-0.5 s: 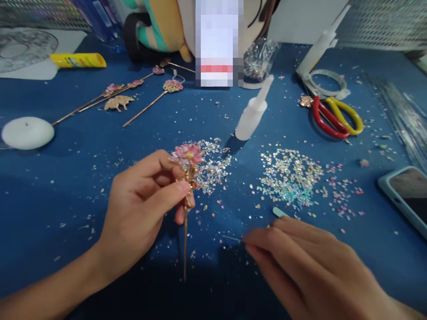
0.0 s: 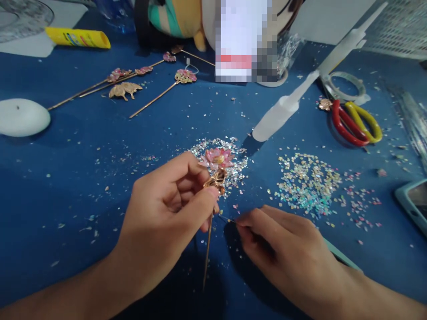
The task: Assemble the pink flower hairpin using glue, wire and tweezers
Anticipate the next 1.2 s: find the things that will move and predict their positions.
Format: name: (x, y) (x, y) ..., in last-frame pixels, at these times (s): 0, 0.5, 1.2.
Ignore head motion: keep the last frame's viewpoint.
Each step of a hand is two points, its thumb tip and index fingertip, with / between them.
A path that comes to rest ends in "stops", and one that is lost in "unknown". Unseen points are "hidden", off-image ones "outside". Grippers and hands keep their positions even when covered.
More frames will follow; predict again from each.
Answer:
gold hairpin with pink lotus flower: (215, 184) (215, 183) (227, 199)
short thin wire: (228, 220) (229, 220) (254, 207)
left hand: (217, 186)/(209, 196) (215, 186)/(209, 196) (227, 200)/(226, 215)
right hand: (251, 215)/(242, 239) (254, 219)/(244, 243) (256, 202)/(245, 208)

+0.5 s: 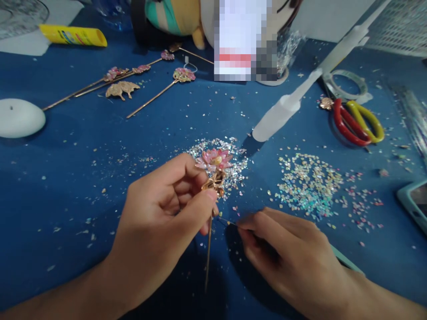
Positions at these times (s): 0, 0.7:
gold hairpin with pink lotus flower: (213, 186) (226, 203)
short thin wire: (228, 222) (254, 211)
left hand: (213, 189)/(207, 200) (226, 204)/(225, 220)
right hand: (253, 222)/(243, 246) (256, 205)/(245, 211)

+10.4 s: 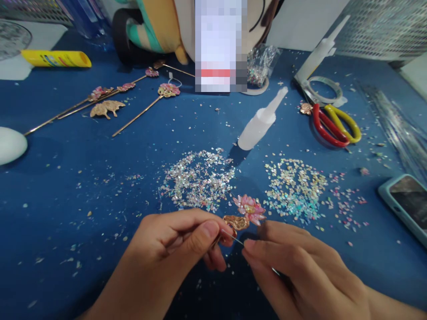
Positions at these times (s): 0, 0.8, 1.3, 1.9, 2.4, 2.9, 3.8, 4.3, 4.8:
short thin wire: (237, 240) (237, 239) (235, 237) (234, 236) (233, 234) (234, 237) (243, 251) (370, 111) (315, 87)
left hand: (225, 226)/(232, 246) (228, 225)/(235, 241) (225, 225)/(232, 241) (225, 222)/(231, 237) (219, 220)/(222, 254) (228, 214)/(230, 224) (227, 235)/(234, 253) (232, 229)/(233, 256) (230, 227)/(236, 244)
right hand: (255, 248)/(249, 275) (246, 248)/(248, 269) (262, 251)/(250, 267) (260, 250)/(249, 264) (256, 247)/(240, 253) (260, 249)/(249, 261) (289, 269)/(258, 283) unknown

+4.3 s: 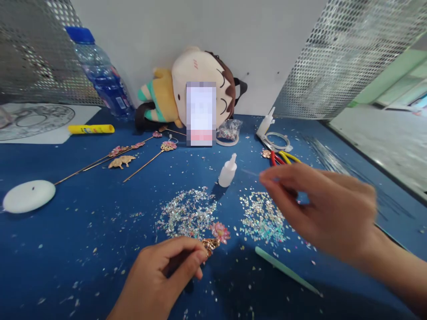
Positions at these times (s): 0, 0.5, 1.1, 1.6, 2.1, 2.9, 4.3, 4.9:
gold hairpin with pink lotus flower: (209, 244) (206, 238) (206, 235) (209, 243) (211, 243) (212, 244) (213, 247) (208, 235)
short thin wire: (251, 173) (242, 157) (243, 171) (225, 228) (221, 230) (217, 233) (216, 260) (218, 246)
left hand: (205, 243)/(207, 266) (203, 241)/(208, 254) (201, 239)/(208, 248) (205, 247)/(213, 255) (206, 250)/(214, 251) (206, 247)/(212, 253) (214, 241)/(216, 236) (204, 251)/(211, 244)
right hand: (270, 178)/(262, 193) (255, 158)/(250, 167) (251, 172)/(252, 181) (219, 238)/(236, 238) (215, 235)/(230, 240) (215, 235)/(228, 242) (231, 264)/(234, 296) (234, 250)/(225, 257)

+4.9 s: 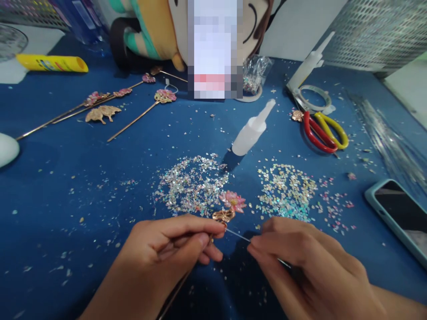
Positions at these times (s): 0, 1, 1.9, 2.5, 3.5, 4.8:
gold hairpin with pink lotus flower: (222, 217) (207, 222) (210, 225) stops
short thin wire: (239, 236) (252, 219) (219, 237) (218, 230) stops
left hand: (216, 236)/(228, 231) (214, 226)/(200, 197) (233, 236)/(218, 201) (232, 242)/(217, 205) (243, 245)/(221, 206) (236, 234)/(224, 204)
right hand: (261, 242)/(252, 258) (257, 227)/(261, 250) (236, 243)/(230, 271) (231, 236)/(225, 261) (232, 238)/(221, 257) (235, 240)/(241, 287)

